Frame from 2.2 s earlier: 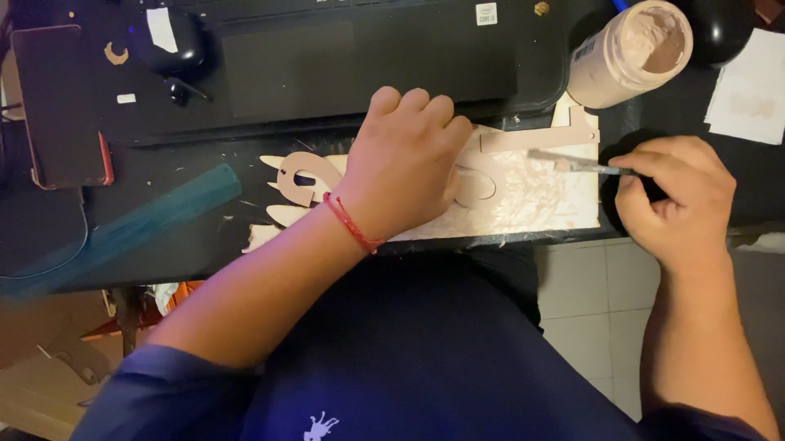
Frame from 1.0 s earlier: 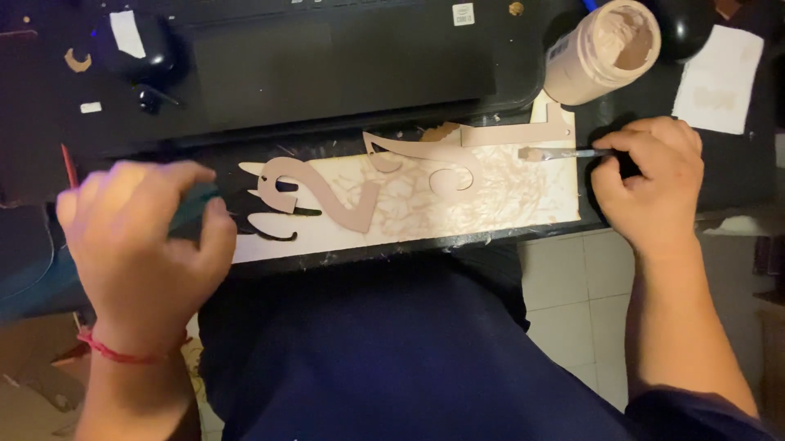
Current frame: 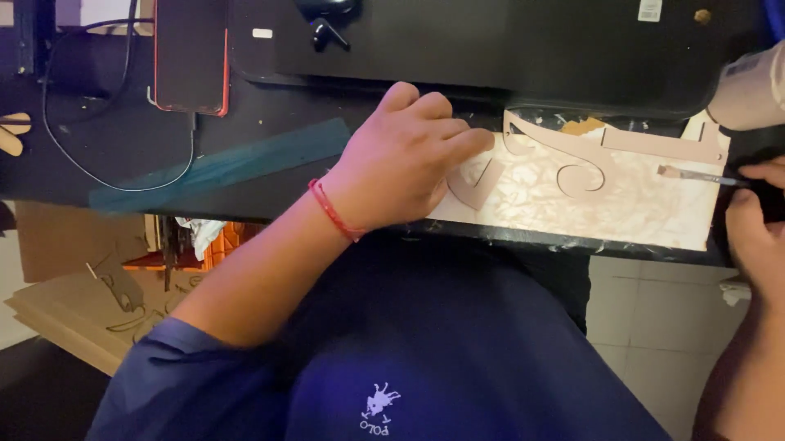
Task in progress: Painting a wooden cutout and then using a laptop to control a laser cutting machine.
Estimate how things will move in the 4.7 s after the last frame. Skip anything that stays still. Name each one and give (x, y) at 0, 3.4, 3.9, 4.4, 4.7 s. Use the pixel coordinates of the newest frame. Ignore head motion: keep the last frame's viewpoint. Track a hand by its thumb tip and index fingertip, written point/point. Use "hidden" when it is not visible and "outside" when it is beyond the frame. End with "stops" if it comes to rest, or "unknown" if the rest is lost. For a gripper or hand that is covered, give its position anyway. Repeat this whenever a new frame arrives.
wooden number 2 cutout: (464, 181) (435, 134) stops

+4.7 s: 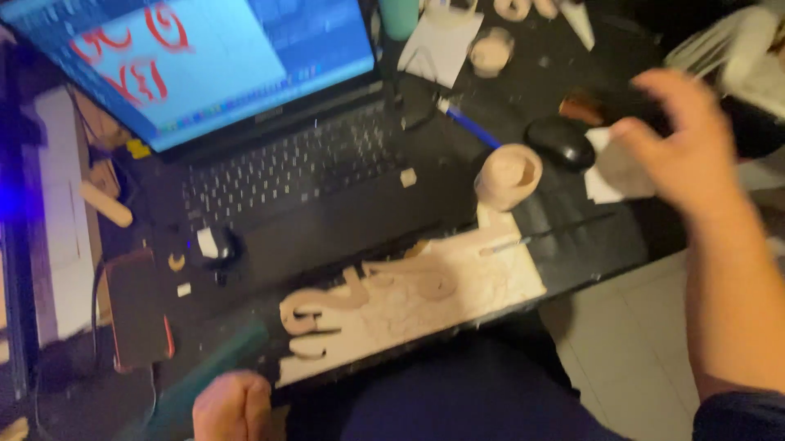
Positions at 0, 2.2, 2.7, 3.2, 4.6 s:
left hand: (255, 385)/(261, 405) outside outside (223, 417)/(226, 421) (177, 400)/(206, 411)

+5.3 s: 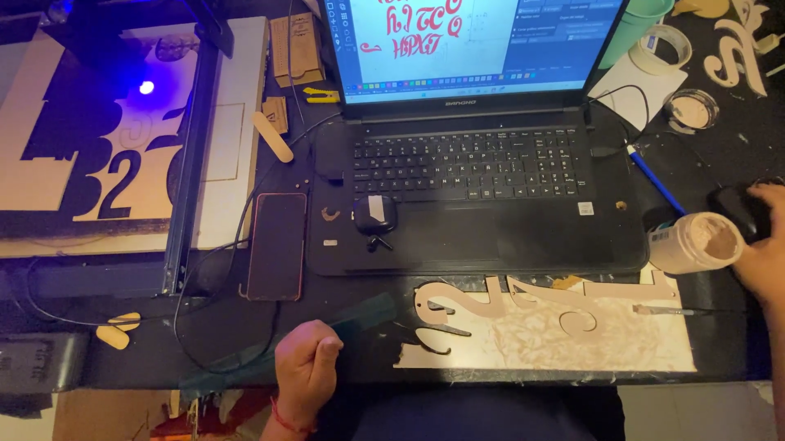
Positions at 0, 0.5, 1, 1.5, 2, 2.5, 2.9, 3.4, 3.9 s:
right hand: (713, 227)/(747, 192) (717, 224)/(741, 188) (717, 220)/(731, 193) stops

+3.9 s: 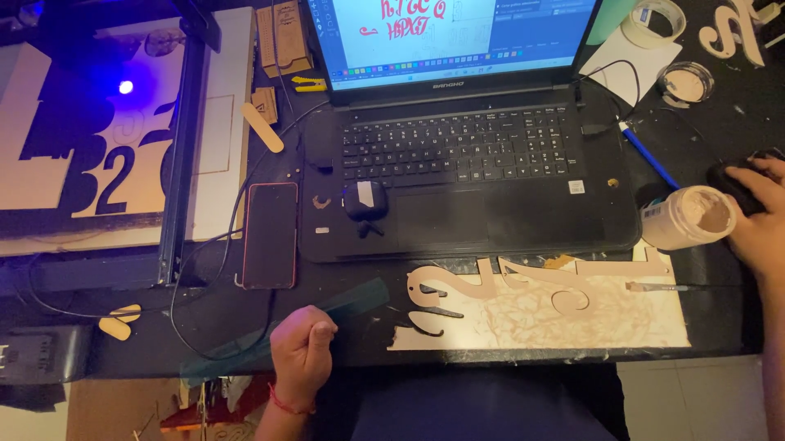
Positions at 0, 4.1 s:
left hand: (322, 320)/(334, 340) (409, 375)/(403, 329)

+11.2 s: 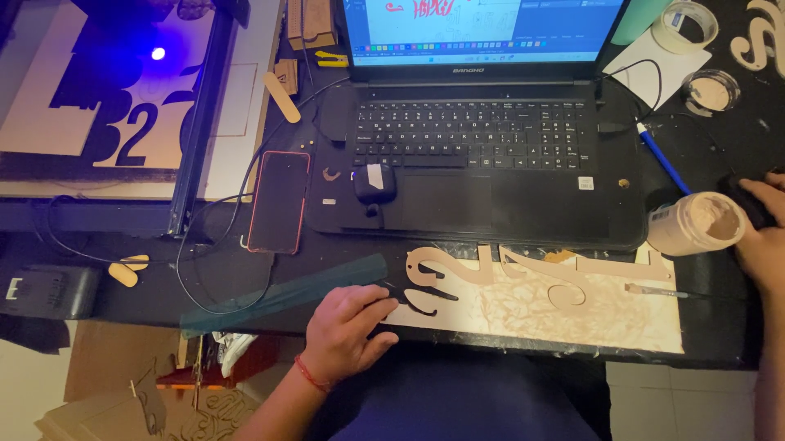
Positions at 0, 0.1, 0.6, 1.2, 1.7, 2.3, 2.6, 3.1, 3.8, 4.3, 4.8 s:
left hand: (395, 339)/(394, 302) (396, 339)/(394, 303) (396, 339)/(394, 303) (397, 338)/(395, 302) (396, 338)/(394, 301) (395, 338)/(394, 301) (391, 321)/(391, 280) (318, 191)/(337, 161) (345, 195)/(357, 172) stops
right hand: (727, 204)/(743, 182) (726, 205)/(745, 182) (733, 205)/(745, 182) (731, 203)/(748, 181) (732, 202)/(750, 181) (729, 203)/(747, 180) (735, 204)/(749, 181) (739, 206)/(753, 181) (733, 207)/(750, 181) (740, 205)/(754, 182) (743, 207)/(755, 179)

